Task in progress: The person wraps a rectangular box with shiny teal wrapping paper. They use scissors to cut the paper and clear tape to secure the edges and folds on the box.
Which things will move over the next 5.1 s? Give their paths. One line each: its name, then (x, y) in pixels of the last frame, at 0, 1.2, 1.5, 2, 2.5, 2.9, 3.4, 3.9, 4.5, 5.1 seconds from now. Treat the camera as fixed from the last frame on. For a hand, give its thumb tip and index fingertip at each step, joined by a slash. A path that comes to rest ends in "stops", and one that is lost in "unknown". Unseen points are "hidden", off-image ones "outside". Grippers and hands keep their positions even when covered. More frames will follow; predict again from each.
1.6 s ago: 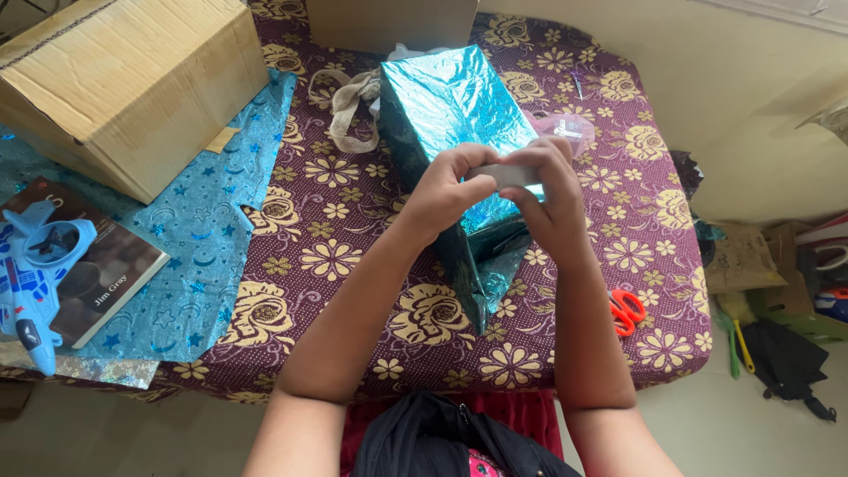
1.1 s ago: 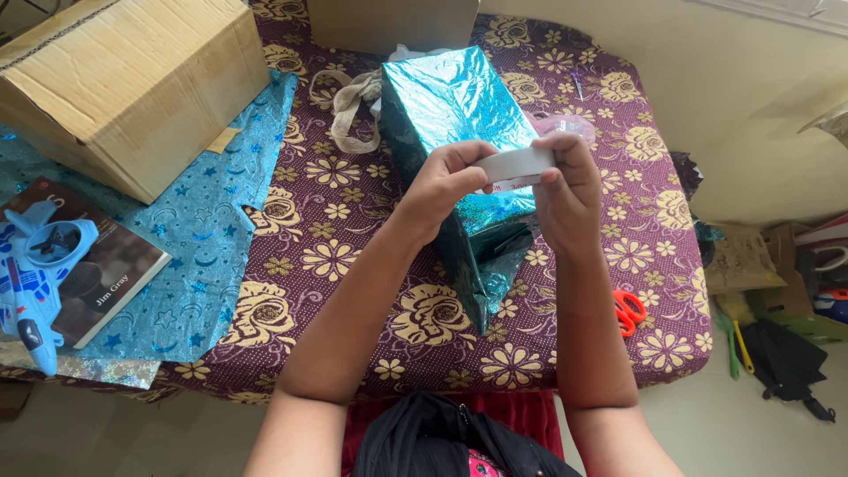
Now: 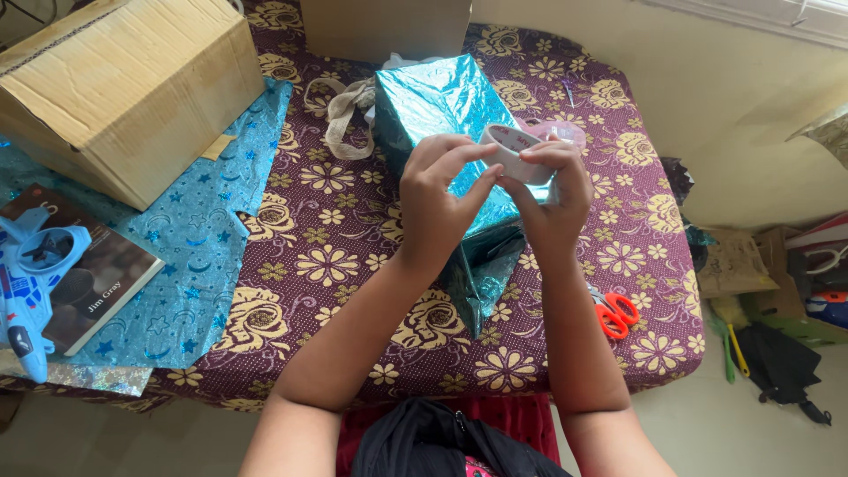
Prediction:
roll of clear tape: (517, 154) (547, 120) (525, 137) (507, 145) (508, 156) (509, 164) (523, 162) (515, 157) (499, 155) (471, 120)
left hand: (497, 168)/(488, 149) (427, 127)/(429, 139) (451, 138)/(454, 122) (488, 162)/(479, 139) (475, 166)/(470, 145) (476, 171)/(475, 173) (476, 170)/(470, 176) (482, 175)/(479, 164) (487, 181)/(482, 157) (465, 157)/(480, 144)
right hand: (496, 178)/(528, 160) (565, 141)/(581, 124) (529, 165)/(551, 142) (502, 180)/(521, 156) (509, 183)/(526, 158) (520, 184)/(525, 155) (556, 176)/(552, 151) (535, 159)/(533, 138) (513, 173)/(514, 147) (606, 307)/(615, 288)

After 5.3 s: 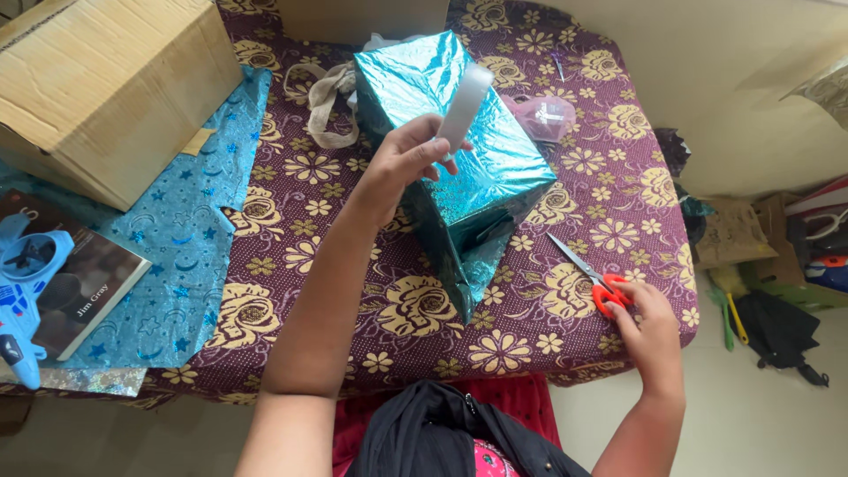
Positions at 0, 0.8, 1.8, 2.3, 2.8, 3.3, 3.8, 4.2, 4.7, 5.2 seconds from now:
roll of clear tape: (464, 106) (498, 124) (486, 149) (479, 147) (474, 150) (477, 156) (501, 148) (490, 138) stops
orange-handled scissors: (595, 277) (542, 290) (541, 195) (559, 178) (564, 190) (563, 217) (538, 227) (479, 243) (491, 243) (527, 251)
left hand: (442, 145)/(459, 140) (460, 194)/(486, 150) (484, 172)/(480, 168) (494, 174)/(483, 168) (495, 179)/(506, 140) (493, 177)/(507, 152) (474, 180)/(486, 183) (466, 165)/(472, 169) (467, 168)/(471, 178) (460, 173)/(460, 184)
right hand: (611, 305)/(614, 284) (555, 317)/(544, 289) (478, 182)/(536, 162) (507, 170)/(549, 154) (514, 170)/(552, 167) (508, 187)/(553, 188) (486, 201)/(526, 192) (463, 208)/(477, 201) (463, 216)/(484, 197) (565, 281)/(503, 273)

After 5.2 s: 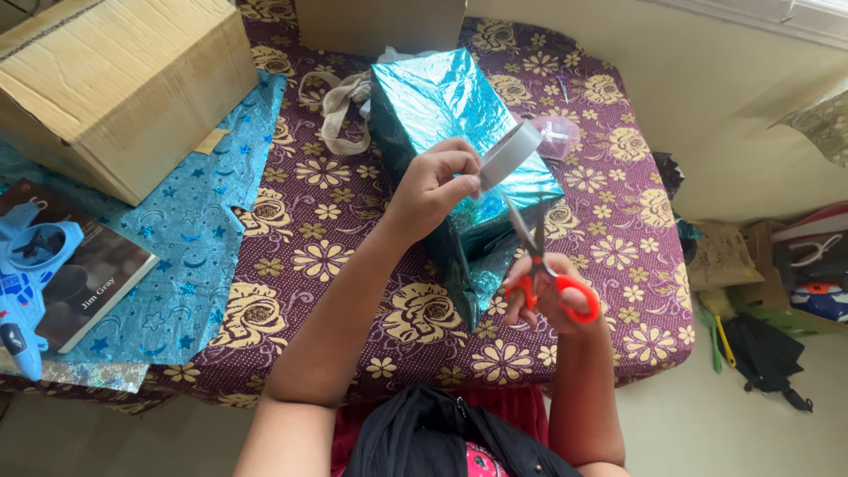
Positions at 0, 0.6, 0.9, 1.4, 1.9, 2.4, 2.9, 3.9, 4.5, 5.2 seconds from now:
roll of clear tape: (510, 154) (523, 173) (527, 190) (527, 196) (523, 199) (528, 202) (463, 166) (321, 217) (327, 228) (327, 228)
orange-handled scissors: (538, 262) (525, 261) (527, 260) (522, 257) (522, 262) (525, 266) (594, 257) stops
left hand: (475, 182)/(474, 194) (484, 201)/(476, 207) (492, 213)/(483, 217) (497, 224)/(490, 220) (497, 230)/(490, 233) (501, 238)/(489, 241) (447, 199)/(446, 207) (414, 277)/(375, 247) (458, 323)/(460, 322) (441, 283)/(463, 260)
right hand: (574, 293)/(511, 283) (554, 293)/(505, 285) (560, 294)/(507, 285) (545, 292)/(503, 284) (554, 296)/(511, 290) (550, 301)/(509, 294) (594, 268)/(608, 241) (532, 289)/(526, 286) (478, 289)/(462, 305) (503, 333)/(537, 300)

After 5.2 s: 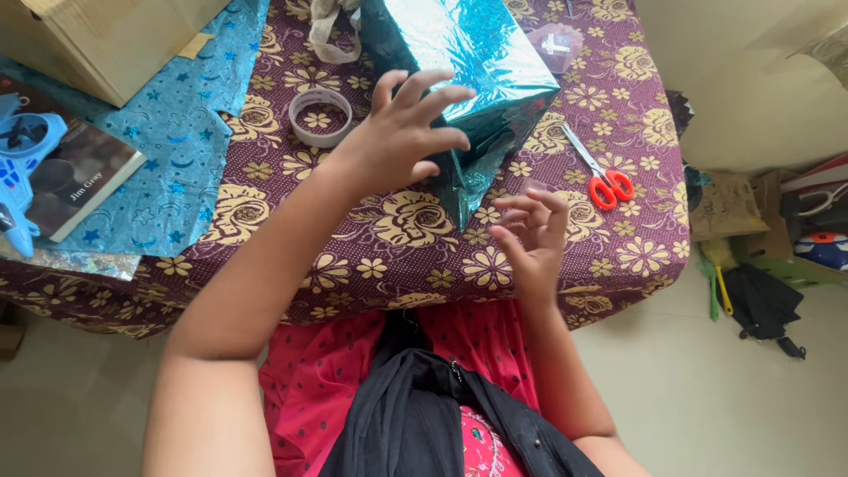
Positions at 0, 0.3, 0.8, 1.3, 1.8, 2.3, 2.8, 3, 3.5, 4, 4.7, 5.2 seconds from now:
left hand: (433, 178)/(455, 149) (457, 155)/(447, 149) (466, 147)/(458, 138) (463, 159)/(469, 131) (473, 164)/(449, 131) (465, 165)/(467, 137) (426, 167)/(463, 142) (444, 156)/(451, 155) (482, 139)/(487, 146) (481, 132)/(478, 141) (477, 129)/(484, 134) (494, 133)/(541, 118)
right hand: (493, 226)/(529, 192) (452, 205)/(516, 172) (499, 175)/(532, 152) (498, 179)/(530, 157) (502, 191)/(532, 177) (501, 177)/(524, 149) (510, 190)/(530, 163) (495, 183)/(513, 152) (497, 187)/(521, 144) (465, 189)/(523, 157) (497, 154)/(536, 134) (498, 145)/(543, 127)

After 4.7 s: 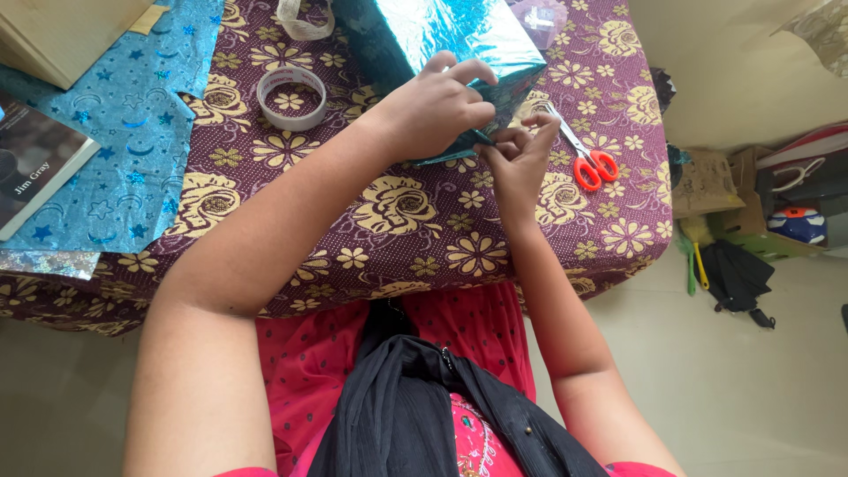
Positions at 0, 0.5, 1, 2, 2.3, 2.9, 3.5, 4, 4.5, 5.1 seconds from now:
box wrapped in shiny teal paper: (435, 46) (438, 46) (438, 32) (441, 37) (437, 36) (437, 34) (437, 33) (438, 32) (436, 25) (437, 22)
left hand: (463, 117)/(470, 122) (480, 121)/(530, 105) (481, 114)/(495, 68) (477, 94)/(499, 64) (483, 90)/(499, 59) (486, 99)/(496, 58) (485, 93)/(497, 60) (489, 86)/(497, 60) (490, 96)/(504, 58) (490, 97)/(503, 57)
right hand: (484, 142)/(524, 122) (485, 133)/(531, 114) (490, 131)/(537, 111) (535, 136)/(525, 143) (506, 133)/(503, 137) (499, 128)/(496, 132) (494, 123)/(491, 129) (493, 120)/(487, 136) (496, 125)/(508, 142) (500, 116)/(528, 112)

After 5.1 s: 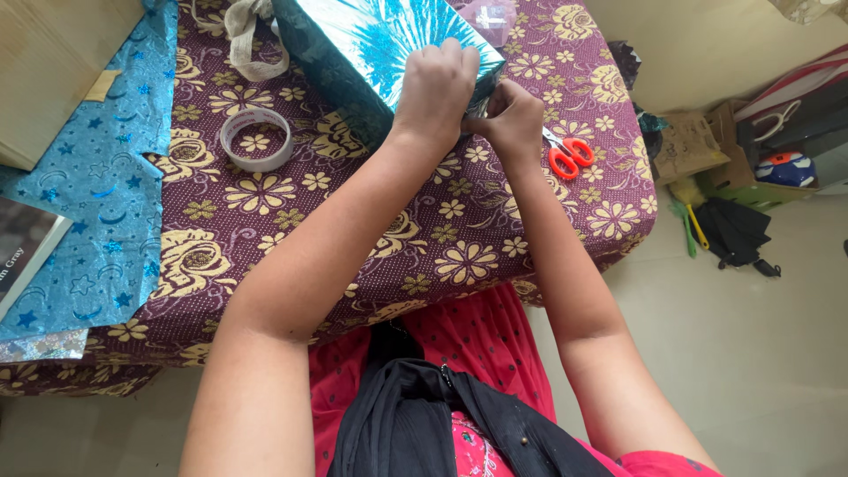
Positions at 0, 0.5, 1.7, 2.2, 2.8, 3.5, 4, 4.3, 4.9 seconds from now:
roll of clear tape: (256, 139) (256, 139) (256, 139) (259, 148) (342, 77) (339, 80) (352, 88) stops
left hand: (452, 107)/(456, 68) (456, 108)/(457, 69) (326, 143)/(304, 121) (260, 182)/(258, 164) (315, 86)/(326, 83) (345, 93)/(340, 79) (323, 97)/(338, 87) (331, 94)/(344, 91) (319, 103)/(342, 88)
right hand: (466, 123)/(492, 116) (469, 116)/(504, 119) (566, 165)/(574, 154) (565, 175)/(565, 170) (390, 111)/(405, 42) (351, 104)/(341, 65) (371, 96)/(367, 63) (364, 108)/(364, 61) (376, 82)/(374, 53)

